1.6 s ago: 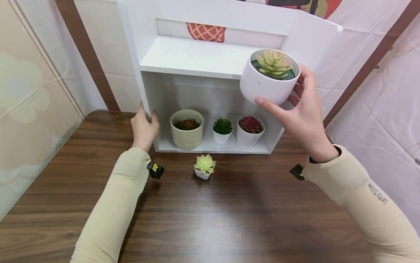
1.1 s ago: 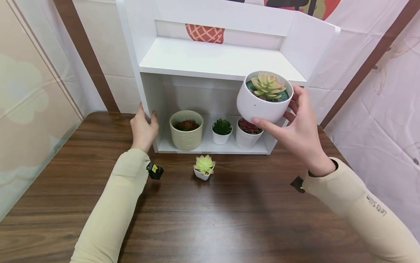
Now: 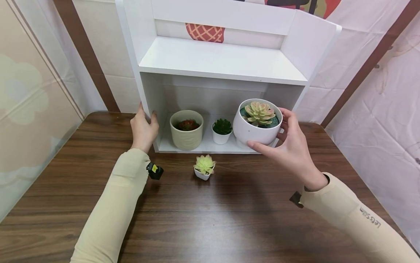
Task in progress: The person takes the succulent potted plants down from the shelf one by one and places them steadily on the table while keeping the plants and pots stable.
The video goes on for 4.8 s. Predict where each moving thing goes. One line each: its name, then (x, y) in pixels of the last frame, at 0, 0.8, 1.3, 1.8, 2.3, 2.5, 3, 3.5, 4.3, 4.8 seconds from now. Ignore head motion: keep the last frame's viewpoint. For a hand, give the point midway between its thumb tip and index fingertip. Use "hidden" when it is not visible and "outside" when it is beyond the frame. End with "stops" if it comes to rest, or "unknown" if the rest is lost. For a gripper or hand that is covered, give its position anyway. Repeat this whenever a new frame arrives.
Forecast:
round white pot with pale green-pink succulent: (257, 123) (250, 135) (250, 143) (248, 148) (246, 153) (246, 156) (245, 159) (245, 160) (245, 162) (247, 164)
right hand: (255, 127) (248, 139) (247, 146) (245, 150) (243, 154) (242, 157) (240, 160) (240, 161) (240, 163) (243, 166)

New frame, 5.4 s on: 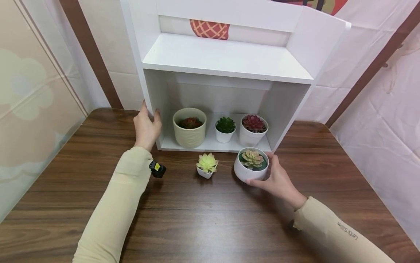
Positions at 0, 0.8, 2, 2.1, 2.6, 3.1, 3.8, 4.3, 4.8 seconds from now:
round white pot with pale green-pink succulent: (251, 165) (251, 165) (240, 173) stops
right hand: (247, 167) (248, 168) (247, 156) (246, 154) (237, 148) (227, 143) (211, 139) (202, 134) (190, 128)

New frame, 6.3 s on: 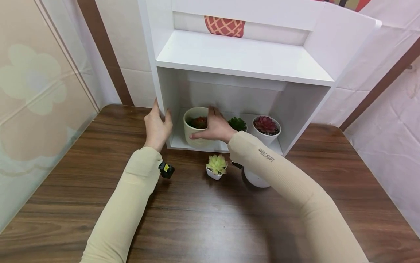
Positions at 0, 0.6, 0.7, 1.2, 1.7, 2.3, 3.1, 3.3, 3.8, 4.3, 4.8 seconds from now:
large cream pot with red-orange succulent: (199, 126) (198, 126) (199, 127) (199, 126) (198, 127) (198, 122) (198, 123) (198, 125) (198, 132) (202, 141) (203, 153)
right hand: (192, 120) (191, 120) (191, 119) (191, 120) (189, 122) (190, 116) (191, 116) (191, 117) (192, 123) (194, 133) (196, 147)

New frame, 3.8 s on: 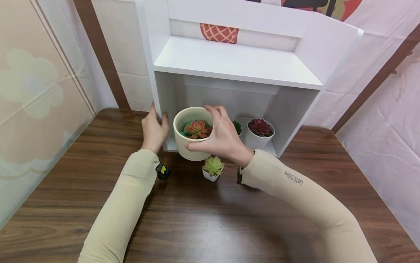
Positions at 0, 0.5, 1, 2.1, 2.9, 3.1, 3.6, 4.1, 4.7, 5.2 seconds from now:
large cream pot with red-orange succulent: (194, 134) (198, 142) (199, 154) (197, 187) (199, 196) stops
right hand: (188, 125) (190, 135) (192, 148) (189, 180) (191, 190) stops

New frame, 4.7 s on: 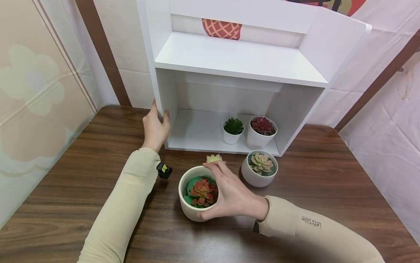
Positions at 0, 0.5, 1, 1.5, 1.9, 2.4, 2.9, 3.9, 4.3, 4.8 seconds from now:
right hand: (192, 187) (192, 188) (192, 189) (193, 189) (193, 188) (199, 174) (213, 151) (226, 133) (227, 131) (224, 130)

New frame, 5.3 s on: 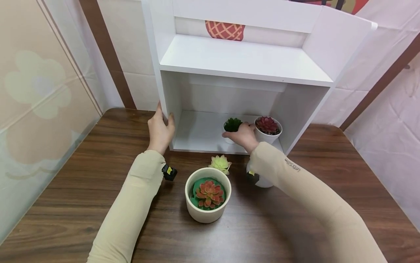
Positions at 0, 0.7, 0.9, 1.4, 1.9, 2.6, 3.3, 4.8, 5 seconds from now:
small white pot with dark green succulent: (232, 130) (231, 130) (231, 131) (232, 130) (232, 132) (236, 136) (240, 142) (246, 160) (247, 164)
right hand: (227, 128) (225, 127) (225, 129) (224, 131) (223, 134) (226, 136) (229, 140) (236, 158) (236, 162)

